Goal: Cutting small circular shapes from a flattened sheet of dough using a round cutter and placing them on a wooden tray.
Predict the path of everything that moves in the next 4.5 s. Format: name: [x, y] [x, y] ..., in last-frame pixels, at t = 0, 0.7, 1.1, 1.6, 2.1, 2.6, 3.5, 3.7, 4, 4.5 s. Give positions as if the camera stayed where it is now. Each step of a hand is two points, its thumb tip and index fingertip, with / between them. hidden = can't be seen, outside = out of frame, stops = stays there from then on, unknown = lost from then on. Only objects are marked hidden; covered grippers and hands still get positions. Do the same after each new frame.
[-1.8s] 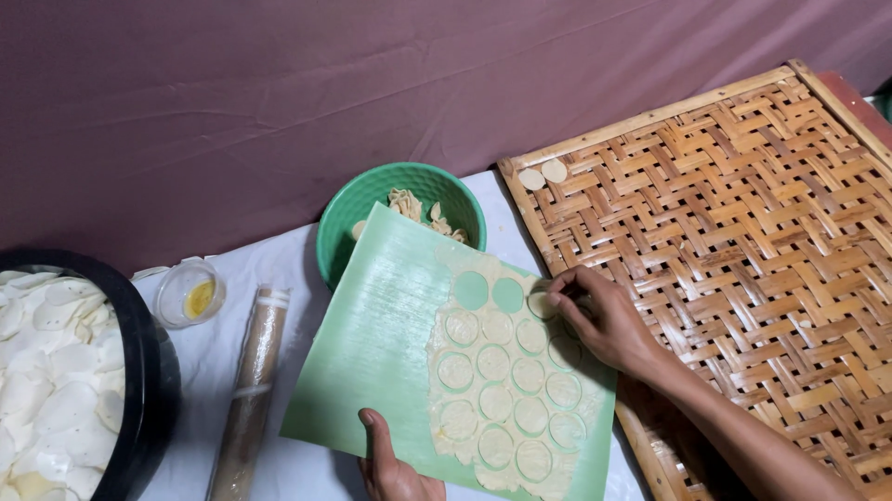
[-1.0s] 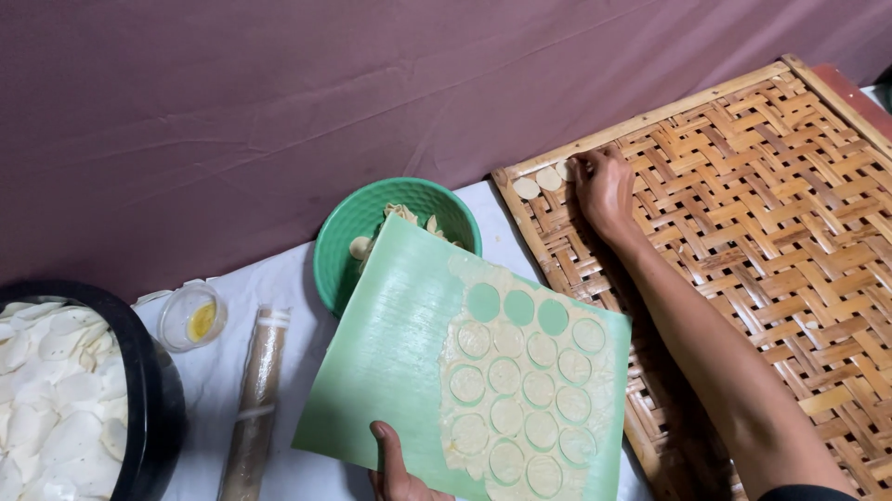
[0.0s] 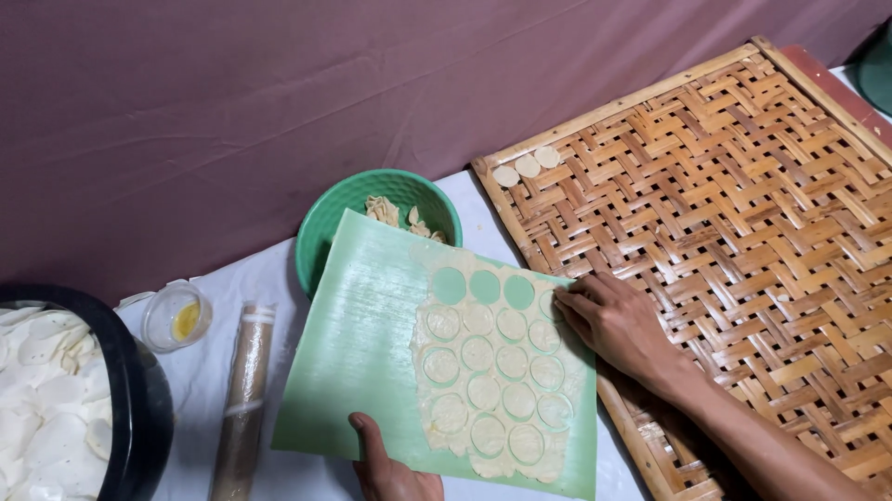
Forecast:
green plastic sheet with rolled dough: [443, 354] [444, 351] [448, 358] [451, 354] [438, 337] [432, 333] [442, 333] [444, 326] [456, 318] [474, 315]
small dough disc: [553, 301] [555, 297] [562, 166] [560, 145] [569, 147] stops
small dough disc: [545, 334] [546, 333] [550, 344] [551, 343] [534, 309] [527, 300] [535, 296] [536, 290] [535, 283] [557, 279]
small dough disc: [511, 324] [513, 323] [516, 330] [518, 330] [503, 301] [496, 294] [503, 293] [503, 285] [508, 279] [527, 273]
small dough disc: [513, 362] [515, 361] [516, 368] [519, 368] [505, 338] [501, 329] [509, 327] [508, 319] [513, 312] [533, 307]
small dough disc: [548, 372] [548, 372] [550, 381] [553, 380] [540, 343] [533, 334] [541, 333] hidden hidden hidden
small dough disc: [555, 411] [555, 411] [555, 419] [559, 419] [548, 379] [543, 369] [552, 367] hidden hidden hidden
small dough disc: [519, 401] [519, 400] [520, 407] [523, 407] [514, 374] [510, 366] [519, 362] [519, 355] [524, 345] [544, 341]
small dough disc: [525, 443] [525, 443] [524, 449] [527, 450] [523, 414] [520, 403] [530, 401] [531, 392] [535, 382] [557, 376]
small dough disc: [488, 434] [487, 433] [488, 439] [491, 439] [486, 410] [485, 401] [495, 399] [496, 391] [500, 381] [519, 375]
small dough disc: [484, 391] [484, 390] [485, 397] [489, 398] [479, 371] [476, 363] [485, 360] [487, 353] [491, 344] [509, 340]
left hand: [352, 424]/[367, 388] [354, 418]/[374, 385] [358, 423]/[372, 391] [358, 421]/[382, 395] [352, 418]/[378, 375] [352, 415]/[372, 371] [363, 414]/[380, 377] [365, 407]/[381, 368] [385, 396]/[385, 368] [476, 390]/[488, 380]
right hand: [561, 308]/[555, 293] [570, 290]/[566, 284] [571, 159]/[573, 163] [573, 131]/[577, 138] [575, 170]/[577, 160] [544, 302]/[539, 286] [543, 302]/[549, 300] [542, 291]/[548, 294] [537, 290]/[545, 273] [568, 276]/[566, 271]

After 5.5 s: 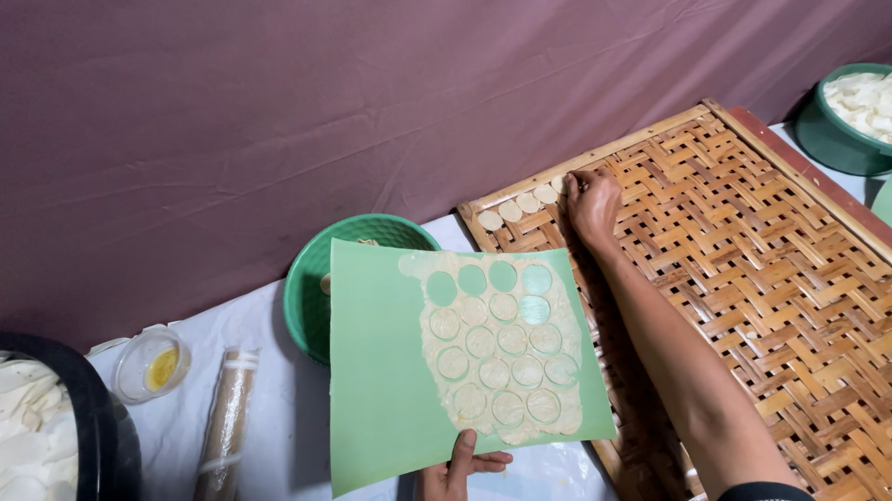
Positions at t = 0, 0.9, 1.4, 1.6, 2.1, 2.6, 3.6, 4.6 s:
small dough disc: [503, 308] [501, 303] [503, 302] [502, 304] [506, 300] [576, 190] [583, 172] [583, 172]
left hand: [469, 434]/[466, 410] [475, 431]/[482, 418] [475, 428]/[479, 414] [476, 429]/[482, 411] [474, 427]/[485, 417] [468, 432]/[470, 412] [474, 426]/[484, 412] [477, 426]/[486, 422]
right hand: [570, 179]/[572, 179] [515, 311]/[511, 295] [516, 300]/[522, 300] [511, 304]/[519, 301] [521, 295]/[518, 291] [587, 185]/[579, 192] [562, 280]/[557, 275] [522, 333]/[530, 314]

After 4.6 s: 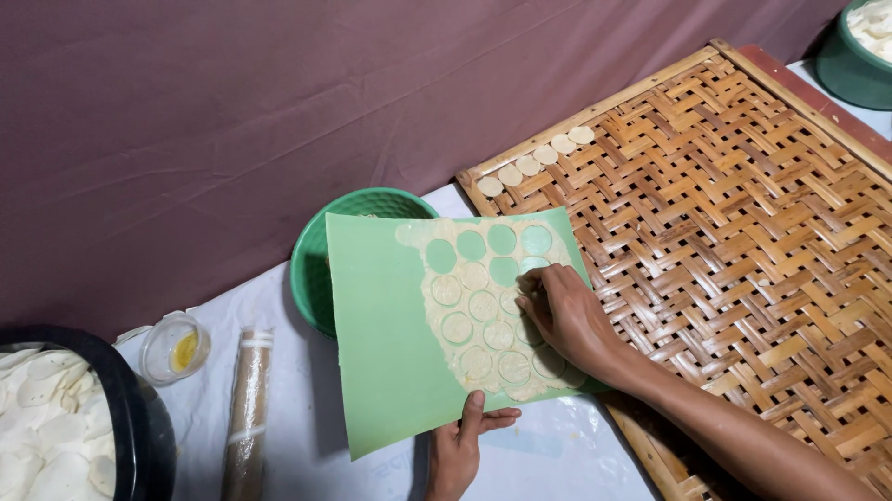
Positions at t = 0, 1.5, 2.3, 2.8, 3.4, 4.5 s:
green plastic sheet with rolled dough: [461, 320] [456, 319] [433, 322] [411, 330] [401, 353] [387, 364]
small dough disc: [516, 301] [593, 121] [585, 126] stops
small dough disc: hidden [544, 295] [517, 281] [496, 279] [482, 301] [495, 205]
small dough disc: hidden [561, 325] hidden hidden hidden [499, 316]
small dough disc: hidden [527, 329] [508, 317] [491, 315] [484, 337] [472, 337]
small dough disc: hidden [544, 362] [530, 346] [515, 341] [511, 361] [500, 357]
small dough disc: [514, 366] [507, 365] [498, 358] [486, 358] [484, 383] [475, 382]
small dough disc: [498, 334] [493, 334] [477, 330] [462, 332] [459, 359] [448, 360]
left hand: [478, 396]/[488, 391] [470, 396]/[474, 378] [464, 398]/[482, 385] [458, 401]/[474, 382] [463, 436]/[467, 410] [460, 436]/[467, 412]
right hand: [519, 301]/[527, 281] [607, 109]/[608, 112] [519, 252]/[516, 241] [522, 293]/[505, 263] [495, 298]/[494, 292] [506, 197]/[505, 196]

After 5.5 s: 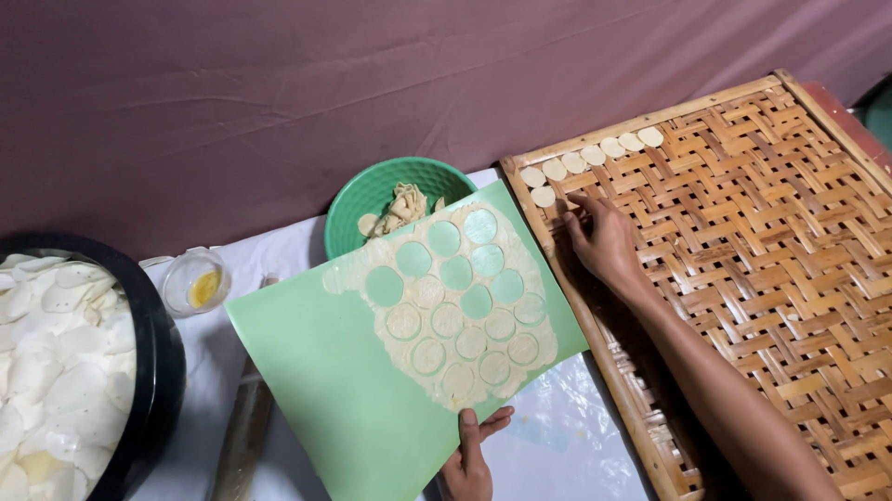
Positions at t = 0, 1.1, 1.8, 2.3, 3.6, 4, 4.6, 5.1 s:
small dough disc: [528, 308] [526, 310] [524, 312] [557, 211] [503, 231] stops
right hand: [569, 217]/[571, 198] [534, 322]/[526, 293] [535, 324]/[530, 306] [563, 207]/[565, 200] [513, 239]/[509, 229] [519, 337]/[502, 309] [511, 334]/[510, 308] [508, 330]/[508, 319]

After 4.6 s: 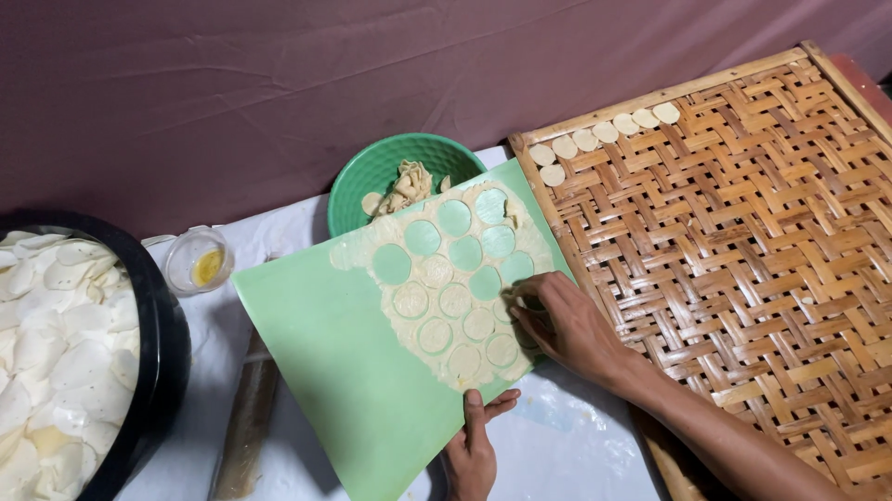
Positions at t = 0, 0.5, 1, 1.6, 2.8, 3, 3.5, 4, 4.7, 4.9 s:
small dough disc: [510, 303] [508, 304] [566, 190] [569, 171] stops
small dough disc: hidden hidden [529, 333] [527, 333] [528, 335] [530, 335] [529, 336] [574, 231] [592, 162] [598, 163]
right hand: [517, 319]/[517, 292] [514, 314]/[515, 303] [573, 189]/[575, 185] [580, 163]/[583, 165] [542, 342]/[530, 319] [539, 333]/[540, 323] [535, 335]/[534, 324] [587, 228]/[584, 222] [599, 156]/[602, 156] [601, 172]/[609, 149]

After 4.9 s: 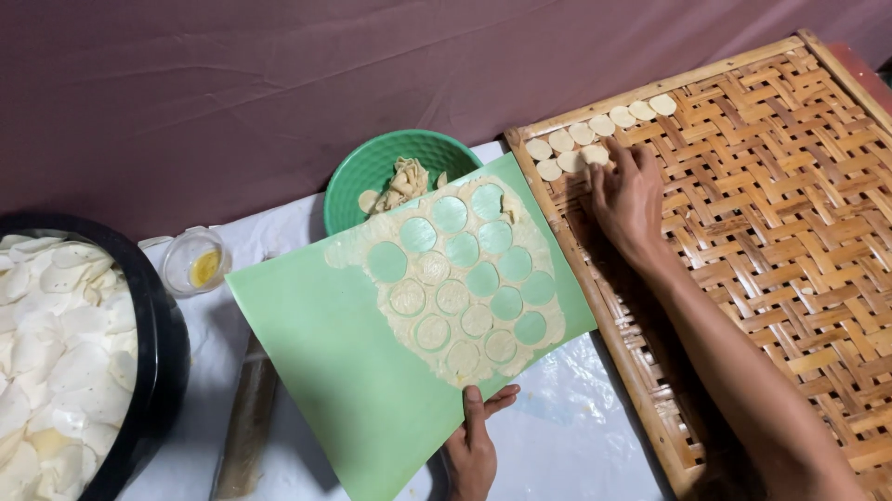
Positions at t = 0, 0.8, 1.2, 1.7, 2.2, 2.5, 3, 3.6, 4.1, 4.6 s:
small dough disc: [500, 347] [498, 348] [500, 347] [504, 353] [601, 176] [610, 147] [620, 143] stops
right hand: [599, 162]/[607, 138] [518, 359]/[503, 330] [509, 352]/[511, 340] [517, 356]/[506, 344] [602, 172]/[605, 178] [622, 145]/[617, 145] [599, 169]/[605, 146] [498, 327]/[481, 304] [478, 327]/[474, 305] [482, 326]/[478, 313]

